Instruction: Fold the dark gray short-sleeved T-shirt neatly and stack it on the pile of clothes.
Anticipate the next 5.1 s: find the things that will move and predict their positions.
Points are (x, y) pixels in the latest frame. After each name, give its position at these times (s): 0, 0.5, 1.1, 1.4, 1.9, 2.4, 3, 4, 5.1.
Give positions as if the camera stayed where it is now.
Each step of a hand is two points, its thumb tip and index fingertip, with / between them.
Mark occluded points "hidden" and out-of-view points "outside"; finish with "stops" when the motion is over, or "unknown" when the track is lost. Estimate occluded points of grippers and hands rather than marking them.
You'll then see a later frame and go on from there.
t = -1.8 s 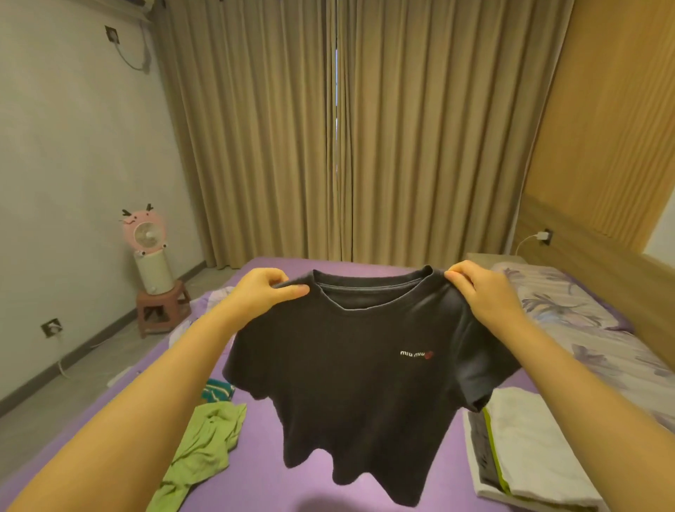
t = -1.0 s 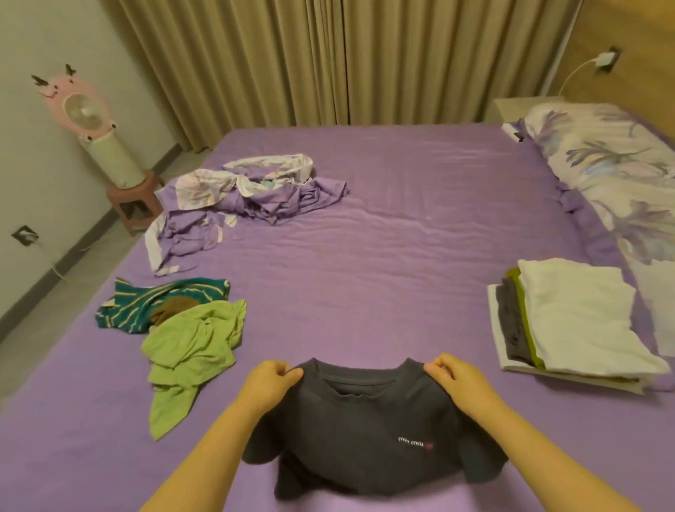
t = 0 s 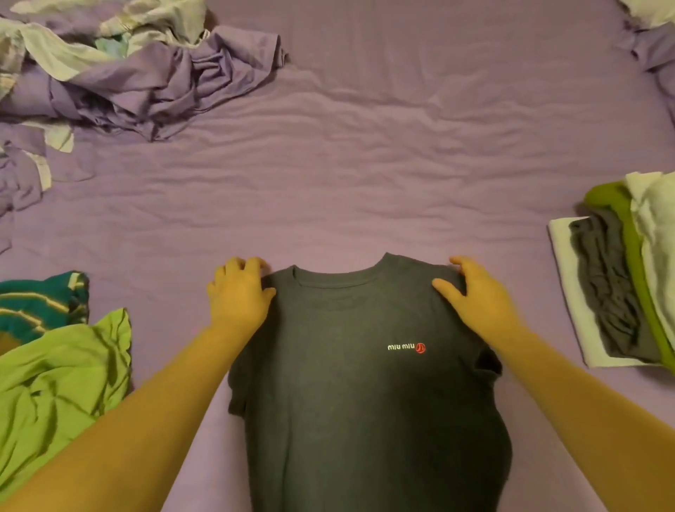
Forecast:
dark gray T-shirt: (369, 401) (374, 395) (376, 396) (385, 392) (376, 395) (357, 401) (355, 401) (366, 400) (374, 423)
left hand: (271, 286)/(260, 267) (458, 341)/(452, 299) (440, 342)/(424, 296) (365, 345)/(364, 311) (245, 347)/(244, 338) (236, 346)/(234, 300) (277, 354)/(285, 318) (194, 326)/(210, 322) outside/(279, 509)
right hand: (436, 280)/(448, 260) (498, 272)/(491, 271) (445, 309)/(437, 278) (382, 340)/(373, 300) (260, 364)/(262, 318) (261, 367)/(273, 317) (297, 331)/(297, 313) (234, 373)/(240, 322) outside/(345, 486)

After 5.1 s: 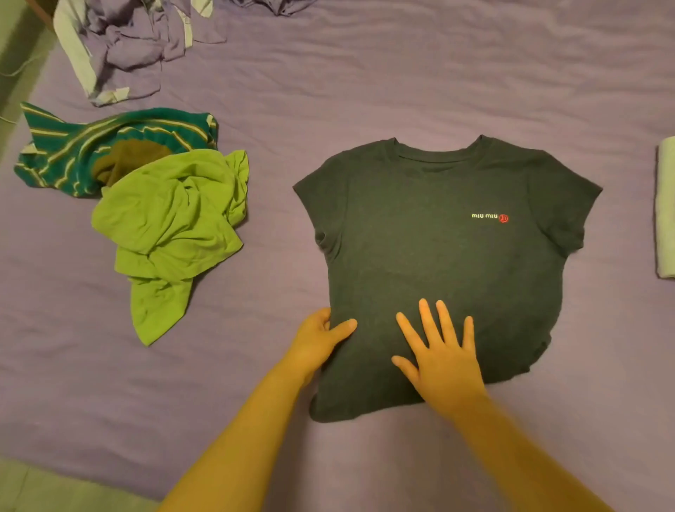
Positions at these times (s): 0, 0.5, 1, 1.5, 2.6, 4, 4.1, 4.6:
dark gray T-shirt: (443, 269) (457, 287) (450, 291) (439, 289) (458, 299) (448, 275) (448, 275) (451, 289)
left hand: (356, 320)/(352, 314) (360, 384)/(357, 368) (329, 409)/(310, 382) (500, 378)/(499, 335) (525, 445)/(519, 404) (399, 398)/(398, 394) (399, 390)/(398, 388) (369, 403)/(418, 380)
right hand: (392, 360)/(402, 320) (440, 409)/(436, 358) (420, 413)/(412, 383) (521, 369)/(535, 332) (583, 468)/(591, 440) (483, 403)/(472, 376) (487, 396)/(485, 387) (509, 418)/(508, 413)

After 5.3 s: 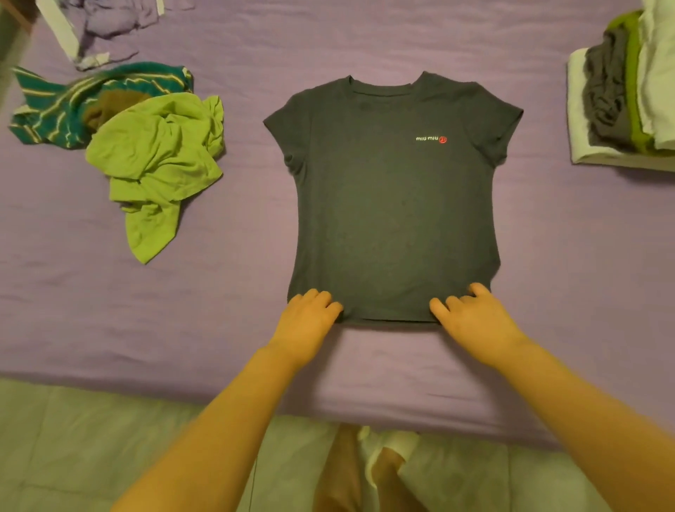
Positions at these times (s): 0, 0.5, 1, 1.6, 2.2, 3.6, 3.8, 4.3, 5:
dark gray T-shirt: (393, 201) (395, 205) (391, 204) (393, 197) (395, 195) (394, 205) (392, 189) (389, 176) (381, 176)
left hand: (317, 322)/(333, 308) (347, 310)/(335, 313) (300, 253)/(282, 238) (305, 182)/(298, 189) (313, 207)/(292, 204) (464, 205)/(457, 167) (475, 169)/(466, 134) (483, 149)/(469, 92) (392, 161)/(381, 146)
right hand: (476, 331)/(455, 312) (422, 328)/(411, 313) (341, 306)/(329, 292) (327, 281)/(333, 232) (318, 295)/(335, 230) (474, 211)/(469, 182) (487, 167)/(484, 152) (486, 123)/(520, 92) (417, 125)/(434, 131)

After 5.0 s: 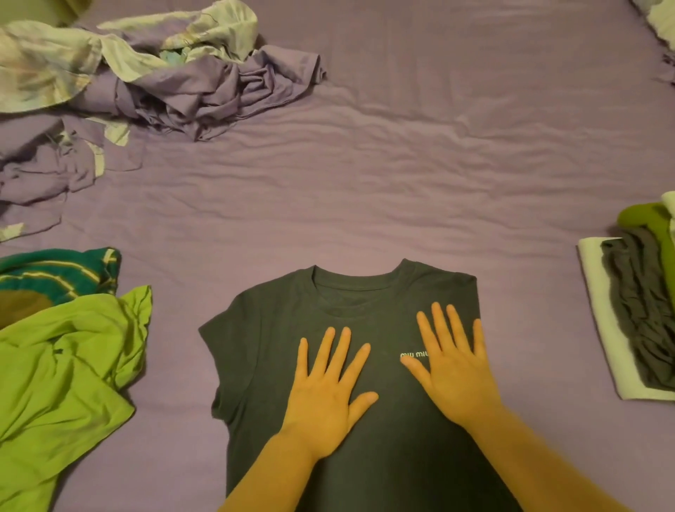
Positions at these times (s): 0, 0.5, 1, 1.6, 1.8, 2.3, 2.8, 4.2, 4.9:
dark gray T-shirt: (359, 417) (367, 419) (354, 427) (376, 443) (377, 459) (381, 479) (384, 486) (374, 360) (362, 360)
left hand: (373, 394)/(358, 354) (235, 331)/(216, 316) (274, 316)/(261, 303) (320, 366)/(303, 326) (317, 382)/(304, 343) outside outside (279, 272)/(269, 276) (424, 331)/(406, 296)
right hand: (405, 344)/(427, 329) (245, 406)/(263, 355) (283, 413)/(307, 353) (334, 471)/(348, 422) (338, 476)/(348, 423) outside outside (482, 288)/(479, 285) (460, 306)/(482, 286)

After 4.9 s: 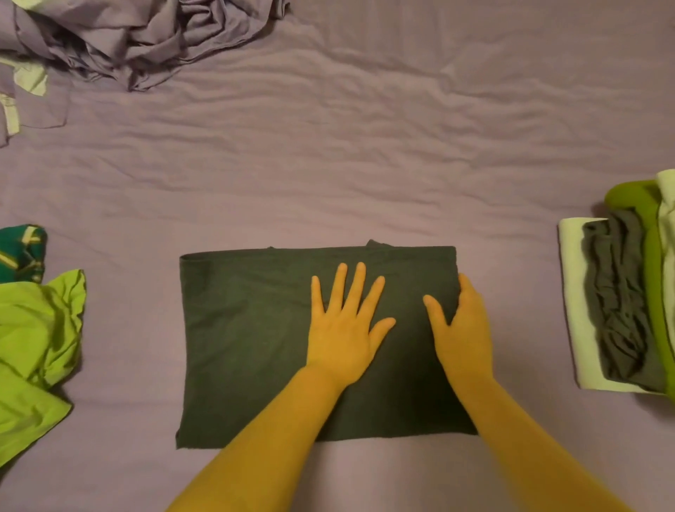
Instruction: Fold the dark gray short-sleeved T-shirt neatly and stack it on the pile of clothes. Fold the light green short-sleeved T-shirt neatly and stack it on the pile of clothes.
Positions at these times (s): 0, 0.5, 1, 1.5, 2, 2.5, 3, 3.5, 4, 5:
dark gray T-shirt: (325, 346) (291, 351) (252, 354) (237, 355) (399, 358) outside outside outside outside outside
left hand: (389, 319)/(373, 280) (360, 285)/(379, 285) (218, 317)/(220, 290) (209, 326)/(208, 336) (353, 304)/(350, 296) outside outside outside outside unknown
right hand: (428, 294)/(454, 271) (360, 323)/(378, 275) (318, 336)/(316, 302) (273, 338)/(290, 332) (475, 318)/(457, 303) outside outside outside outside unknown

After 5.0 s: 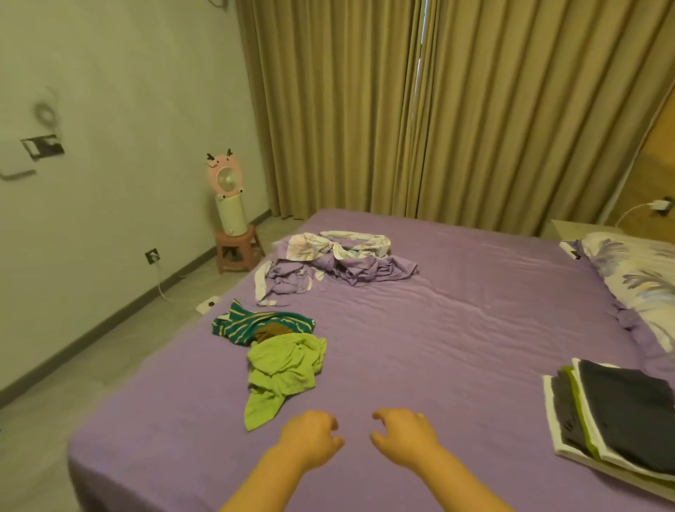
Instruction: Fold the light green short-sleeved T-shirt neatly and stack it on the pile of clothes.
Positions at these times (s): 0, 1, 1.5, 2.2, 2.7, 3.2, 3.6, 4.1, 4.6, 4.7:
light green T-shirt: (283, 369) (283, 369) (283, 369) (289, 389) (281, 349) (285, 290) (312, 276) (270, 302) (259, 307) (267, 318)
left hand: (344, 433)/(335, 419) (226, 400)/(228, 397) (261, 350)/(263, 353) (290, 342)/(288, 344) (281, 284)/(277, 289) (266, 226)/(267, 226) (263, 193)/(265, 191) (268, 180)/(276, 166) (258, 198)/(267, 170) (256, 209)/(264, 193)
right hand: (371, 427)/(373, 408) (266, 400)/(276, 389) (285, 360)/(294, 357) (302, 346)/(311, 334) (294, 305)/(294, 305) (310, 225)/(309, 232) (327, 166)/(323, 171) (308, 204)/(301, 204) (270, 228)/(264, 217) (276, 211)/(273, 206)

